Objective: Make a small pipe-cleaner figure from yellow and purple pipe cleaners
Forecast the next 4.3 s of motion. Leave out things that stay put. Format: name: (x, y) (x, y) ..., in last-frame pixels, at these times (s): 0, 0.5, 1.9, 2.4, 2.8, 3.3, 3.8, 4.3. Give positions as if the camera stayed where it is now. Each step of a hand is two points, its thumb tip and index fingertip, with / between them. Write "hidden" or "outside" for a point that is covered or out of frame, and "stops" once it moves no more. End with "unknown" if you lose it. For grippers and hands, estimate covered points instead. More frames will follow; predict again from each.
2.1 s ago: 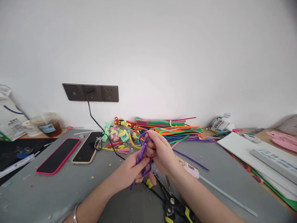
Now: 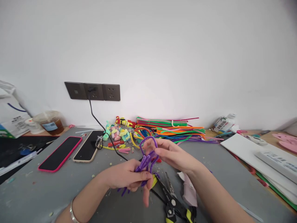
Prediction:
bundle of purple pipe cleaners: (145, 164) (143, 158) (145, 158) (142, 159) (128, 141) (119, 134) (124, 135) (128, 136)
red and yellow scissors: (137, 139) (137, 139) (137, 139) (137, 139) (137, 139) (137, 139) (160, 151) (158, 151)
left hand: (156, 172)/(148, 188) (150, 166)/(142, 179) (153, 170)/(152, 180) (149, 167)/(145, 181) (136, 147)/(136, 154) (128, 135)/(130, 139) (131, 138)/(132, 143) (134, 140)/(134, 146)
right hand: (154, 150)/(148, 150) (169, 136)/(166, 137) (159, 139)/(162, 140) (165, 140)/(168, 140) (150, 131)/(147, 131) (144, 140)/(143, 138) (172, 134)/(156, 159) (166, 131)/(155, 160)

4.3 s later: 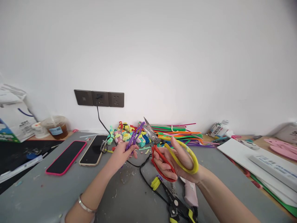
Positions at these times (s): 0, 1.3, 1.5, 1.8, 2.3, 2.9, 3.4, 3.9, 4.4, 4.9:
bundle of purple pipe cleaners: (133, 140) (123, 138) (121, 139) (124, 142) (131, 148) (130, 152) (134, 151) (129, 151) (137, 162) (146, 162)
red and yellow scissors: (165, 150) (154, 140) (143, 140) stops
left hand: (139, 144)/(138, 149) (131, 137)/(130, 140) (129, 135)/(128, 143) (134, 137)/(131, 146) (139, 145)/(138, 156) (137, 141)/(134, 145) (134, 137)/(135, 144) (132, 140)/(131, 145) (149, 151)/(138, 158) (154, 160)/(149, 164)
right hand: (169, 135)/(160, 161) (149, 138)/(157, 144) (143, 139)/(146, 139) (137, 132)/(137, 137) (137, 138)/(139, 140) (133, 150)/(133, 151) (134, 149)/(134, 152) (133, 153)/(134, 152) (137, 155)/(144, 155) (144, 151)/(147, 155)

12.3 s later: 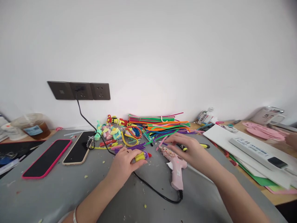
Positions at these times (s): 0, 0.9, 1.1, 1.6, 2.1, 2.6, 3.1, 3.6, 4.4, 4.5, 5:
yellow and purple pipe-cleaner figure: (141, 157) (136, 153) (135, 152) (131, 147) (129, 147) (131, 144) (86, 130) (108, 131) (107, 132) (110, 132) (121, 135)
left hand: (146, 159)/(141, 156) (139, 153)/(139, 152) (138, 152)/(137, 153) (136, 148)/(136, 142) (132, 148)/(134, 144) (133, 145)/(134, 138) (84, 126)/(90, 126) (110, 129)/(112, 132) (112, 132)/(113, 130) (114, 132)/(114, 130) (123, 137)/(119, 134)
right hand: (170, 145)/(166, 146) (141, 146)/(141, 149) (139, 145)/(140, 148) (137, 144)/(139, 146) (136, 148)/(140, 152) (164, 137)/(171, 139) (174, 140)/(174, 143) (174, 145)/(172, 145) (144, 142)/(141, 146) (138, 143)/(134, 148) (137, 126)/(133, 133)

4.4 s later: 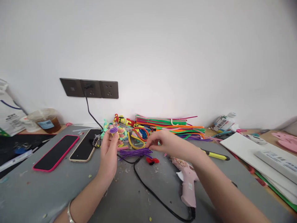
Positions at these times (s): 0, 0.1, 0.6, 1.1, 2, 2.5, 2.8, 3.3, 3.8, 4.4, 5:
yellow and purple pipe-cleaner figure: (114, 132) (117, 132) (128, 137) (136, 145) (133, 142) (139, 144) (139, 144) (136, 145) (126, 133) (127, 133) (129, 135)
left hand: (118, 132)/(120, 130) (121, 133)/(120, 130) (130, 139)/(126, 135) (138, 146)/(129, 151) (136, 146)/(127, 150) (138, 147)/(134, 147) (138, 148)/(135, 148) (136, 146)/(132, 140) (128, 135)/(123, 137) (129, 136)/(123, 136) (130, 138)/(125, 136)
right hand: (153, 146)/(148, 150) (145, 147)/(140, 152) (145, 128)/(140, 136) (140, 148)/(141, 149) (152, 142)/(148, 137) (141, 143)/(140, 142) (141, 146)/(140, 145) (142, 147)/(138, 140) (148, 153)/(145, 153) (152, 147)/(149, 149) (149, 140)/(151, 142)

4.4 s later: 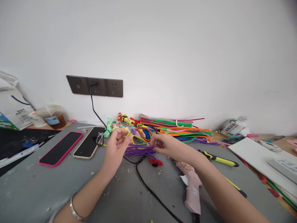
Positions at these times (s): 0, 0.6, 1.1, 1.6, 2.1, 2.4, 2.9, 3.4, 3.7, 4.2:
yellow and purple pipe-cleaner figure: (130, 133) (132, 135) (136, 141) (144, 150) (144, 155) (143, 155) (143, 150) (133, 139) (135, 143) (139, 146)
short purple pipe cleaner: hidden (151, 134) (155, 126) (150, 131) (149, 134) (151, 133) (152, 136) (153, 147) (150, 149) (151, 141)
left hand: (133, 135)/(127, 135) (134, 137)/(129, 135) (138, 141)/(137, 140) (144, 149)/(147, 150) (152, 164)/(146, 154) (150, 159)/(146, 154) (147, 154)/(137, 150) (136, 137)/(129, 140) (140, 144)/(135, 145) (144, 149)/(141, 148)
right hand: (155, 148)/(152, 150) (153, 140)/(155, 142) (151, 137)/(155, 139) (146, 143)/(151, 142) (143, 146)/(148, 146) (144, 145)/(146, 145) (147, 138)/(151, 140) (140, 144)/(144, 148) (141, 150)/(141, 154) (145, 147)/(146, 151)

